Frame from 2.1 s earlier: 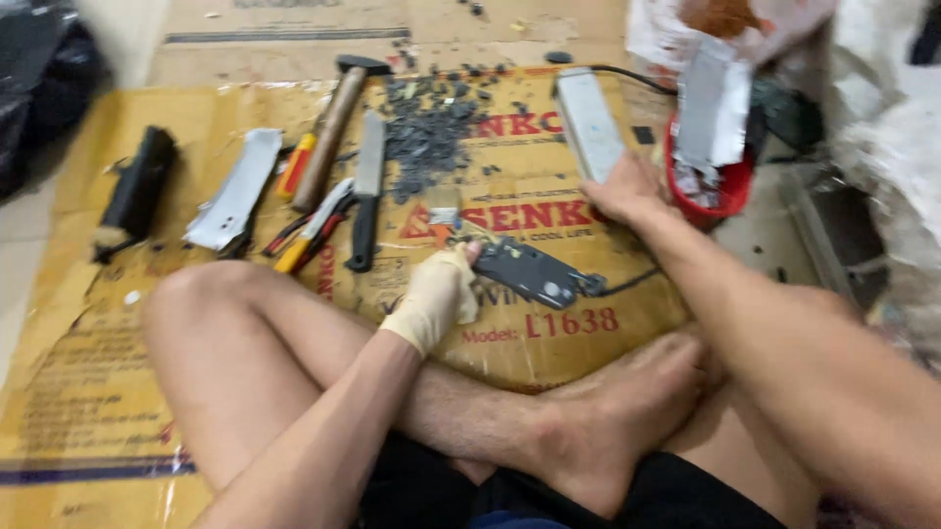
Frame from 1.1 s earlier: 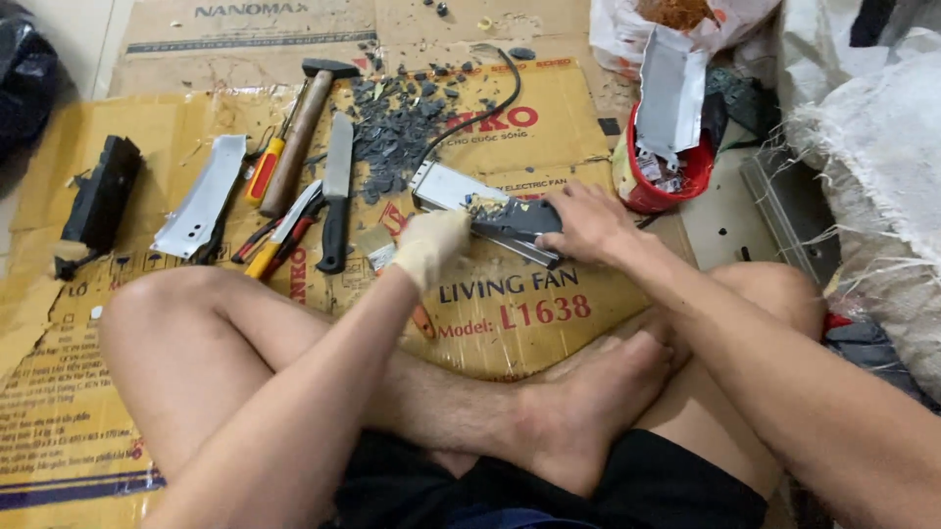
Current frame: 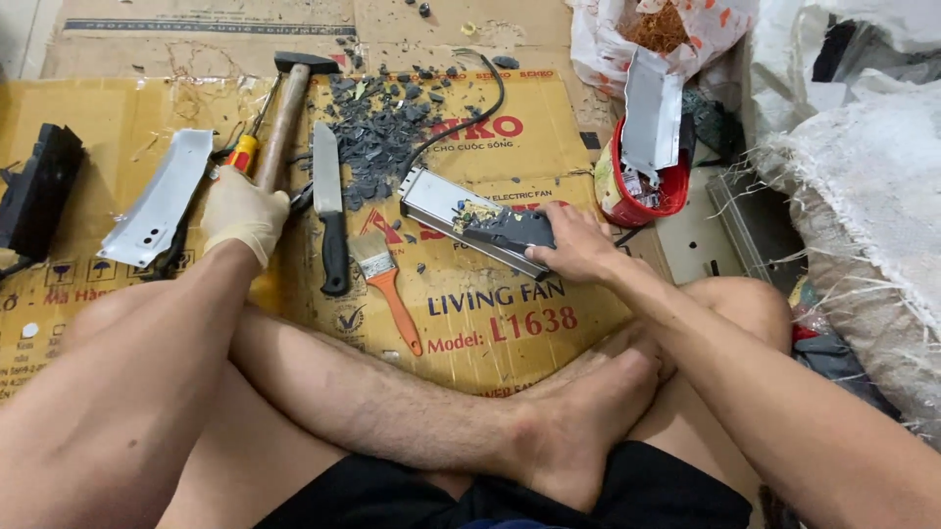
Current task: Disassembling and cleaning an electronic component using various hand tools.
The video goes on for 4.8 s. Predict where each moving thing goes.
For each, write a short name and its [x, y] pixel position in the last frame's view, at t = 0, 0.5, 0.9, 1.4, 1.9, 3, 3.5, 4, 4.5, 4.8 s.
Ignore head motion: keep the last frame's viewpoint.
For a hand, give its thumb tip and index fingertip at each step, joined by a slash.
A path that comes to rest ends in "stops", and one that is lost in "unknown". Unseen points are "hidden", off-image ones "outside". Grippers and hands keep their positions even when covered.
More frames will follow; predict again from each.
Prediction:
dark grey potted circuit board: [518, 231] [508, 229] [515, 229] [515, 229] [525, 225] [533, 237] [538, 233] [535, 235] [538, 231] [542, 231]
wooden-handled hammer: [284, 125] [310, 133] [307, 124] [347, 137] [463, 235] [458, 237] [483, 279] [473, 258] [480, 262] [485, 267]
red and black pliers: [294, 204] [246, 232] [265, 241] [292, 254] stops
yellow-handled small knife: [279, 264] [301, 285] [304, 272] stops
left hand: [294, 194]/[261, 199] [293, 227]/[288, 224] [332, 187]/[315, 191] [343, 142]/[362, 166] [465, 271]/[446, 275] [484, 223]/[458, 235] [504, 262]/[473, 274] [495, 243]/[482, 247] [490, 261]/[476, 283] [509, 260]/[472, 265]
right hand: [529, 251]/[538, 214] [524, 251]/[531, 213] [525, 251]/[536, 210] [504, 246]/[531, 210] [499, 238]/[519, 207] [501, 239]/[524, 210] [502, 240]/[527, 209] [502, 235]/[527, 208] [503, 246]/[529, 212] [503, 244]/[531, 212]

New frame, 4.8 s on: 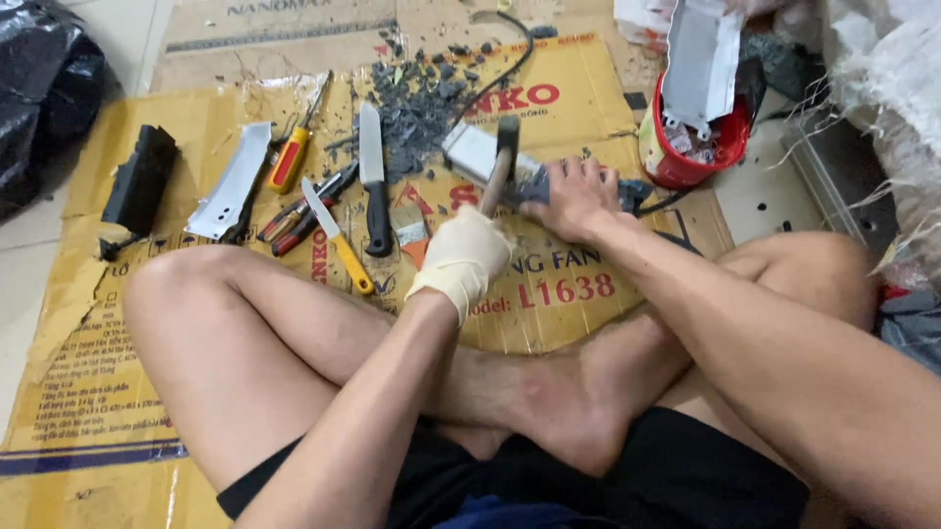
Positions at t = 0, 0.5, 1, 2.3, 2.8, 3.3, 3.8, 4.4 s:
dark grey potted circuit board: [562, 187] [559, 193] [551, 246] [541, 251] [543, 253] [545, 254] [546, 255] [539, 257]
orange-handled paintbrush: [416, 247] [416, 247] [416, 247] [436, 220] [450, 226] stops
wooden-handled hammer: [482, 213] [307, 147] [240, 180] [279, 184] stops
yellow-handled small knife: [335, 235] [335, 235] [335, 235] [335, 235] [325, 257] [352, 239] stops
left hand: [508, 206]/[476, 217] [339, 146]/[367, 98] [285, 161]/[288, 145] [421, 248]/[422, 246] [340, 204]/[328, 207] [329, 213]/[307, 217] [326, 221]/[309, 233] [331, 209]/[296, 210]
right hand: [519, 202]/[551, 168] [528, 216]/[554, 177] [514, 268]/[545, 222] [503, 272]/[532, 233] [506, 275]/[534, 236] [510, 275]/[536, 238] [511, 275]/[535, 237] [498, 242]/[525, 231]

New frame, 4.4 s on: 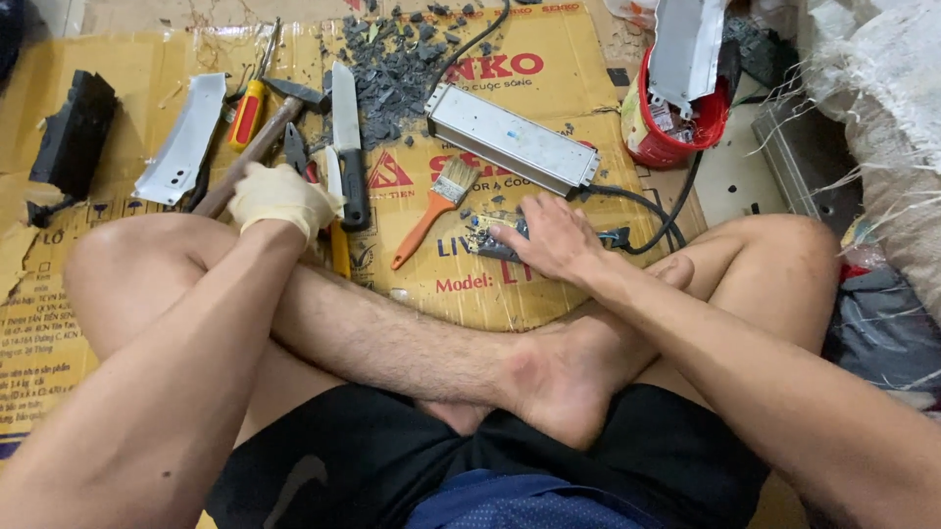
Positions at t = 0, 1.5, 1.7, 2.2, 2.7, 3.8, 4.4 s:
red and black pliers: [301, 173] [462, 201] [468, 201] [484, 225] [500, 245] [531, 215] [464, 215]
left hand: [319, 183]/[280, 183] [445, 212]/[424, 205] [442, 210]/[430, 210] [455, 251]/[453, 262] [507, 223]/[510, 241] [513, 219]/[500, 224] [460, 235]/[438, 240]
right hand: [492, 224]/[518, 213] [488, 243]/[530, 215] [493, 240]/[531, 215] [495, 244]/[531, 210] [509, 243]/[533, 215] [503, 220]/[529, 203] [485, 230]/[529, 207]

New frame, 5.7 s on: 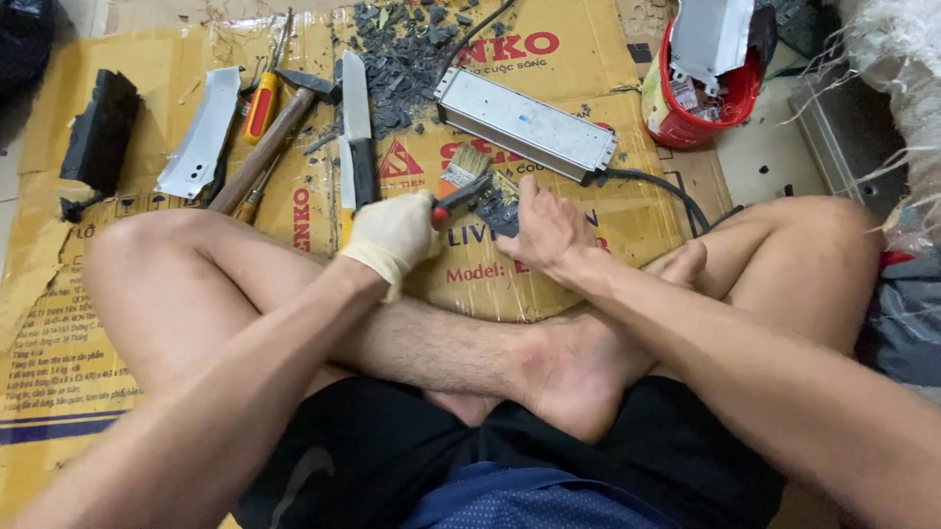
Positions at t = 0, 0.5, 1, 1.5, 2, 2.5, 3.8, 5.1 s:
red and black pliers: [438, 213] [418, 206] [428, 214] [379, 175] [378, 177] [381, 178] [390, 189] [417, 207]
left hand: [435, 230]/[423, 216] [411, 227]/[407, 200] [422, 242]/[419, 212] [379, 186]/[373, 190] [378, 184]/[372, 189] [377, 187]/[375, 189] [389, 197]/[376, 190] [427, 212]/[417, 217]
right hand: [495, 236]/[528, 201] [484, 252]/[501, 208] [495, 201]/[501, 190] [692, 82]/[701, 71] [510, 174]/[498, 158] [488, 189]/[484, 179] [490, 236]/[515, 210] [505, 249]/[524, 201]

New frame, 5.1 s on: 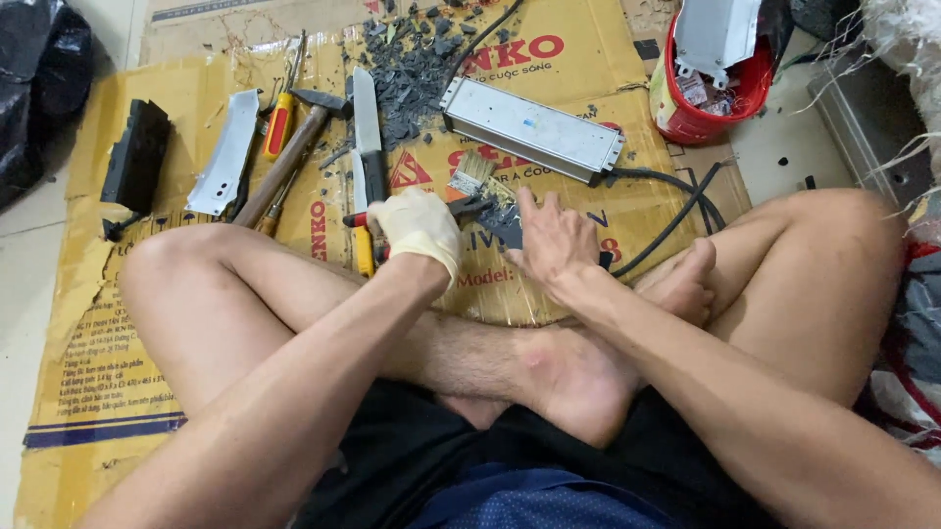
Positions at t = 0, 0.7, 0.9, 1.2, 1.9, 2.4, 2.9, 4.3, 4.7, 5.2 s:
red and black pliers: [423, 215] [453, 238] [460, 233] [420, 206] [424, 208] [461, 223] [434, 243] [421, 222] [426, 229] [400, 208]
left hand: [432, 219]/[424, 224] [480, 247]/[472, 256] [477, 241]/[462, 250] [440, 216]/[424, 203] [440, 205]/[435, 209] [464, 228]/[452, 235] [470, 234]/[463, 241] [426, 246]/[414, 231] [424, 240]/[417, 231] [426, 230]/[408, 207]
right hand: [513, 252]/[531, 204] [515, 256]/[533, 210] [514, 256]/[534, 212] [509, 254]/[534, 212] [508, 257]/[528, 215] [516, 257]/[533, 213] [510, 261]/[530, 217] [486, 179]/[480, 179] [487, 133]/[509, 102] [509, 255]/[544, 215]

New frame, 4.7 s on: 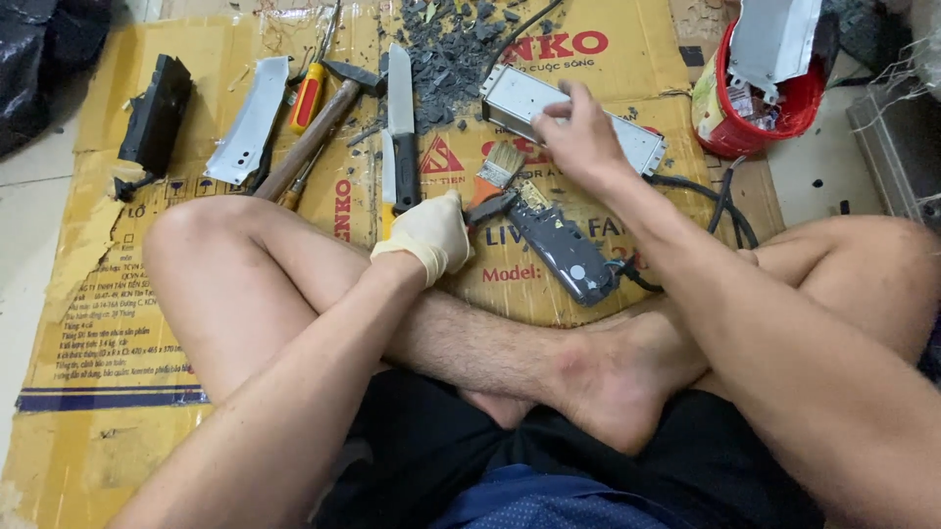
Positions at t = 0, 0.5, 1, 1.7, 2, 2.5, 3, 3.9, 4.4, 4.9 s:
dark grey potted circuit board: [562, 247] [561, 238] [549, 239] [550, 239] [552, 237] [555, 237] [549, 229] [580, 236] stops
red and black pliers: [459, 222] [437, 198] [450, 201] [474, 229] [476, 225] [473, 203] [492, 230] [455, 188] [442, 219] [442, 219]
left hand: [457, 233]/[449, 223] [459, 222]/[442, 198] [476, 212]/[451, 198] [476, 231]/[464, 256] [496, 218]/[486, 233] [493, 213]/[473, 214] [495, 231]/[473, 250] [454, 202]/[440, 197] [513, 242]/[513, 220] [517, 248]/[512, 224]
right hand: [534, 130]/[556, 100] [541, 255]/[579, 218] [533, 260]/[565, 226] [534, 260]/[568, 224] [535, 260]/[569, 226] [537, 255]/[572, 225] [536, 254]/[568, 225] [565, 269]/[587, 218] [552, 256]/[565, 215] [550, 258]/[564, 219]

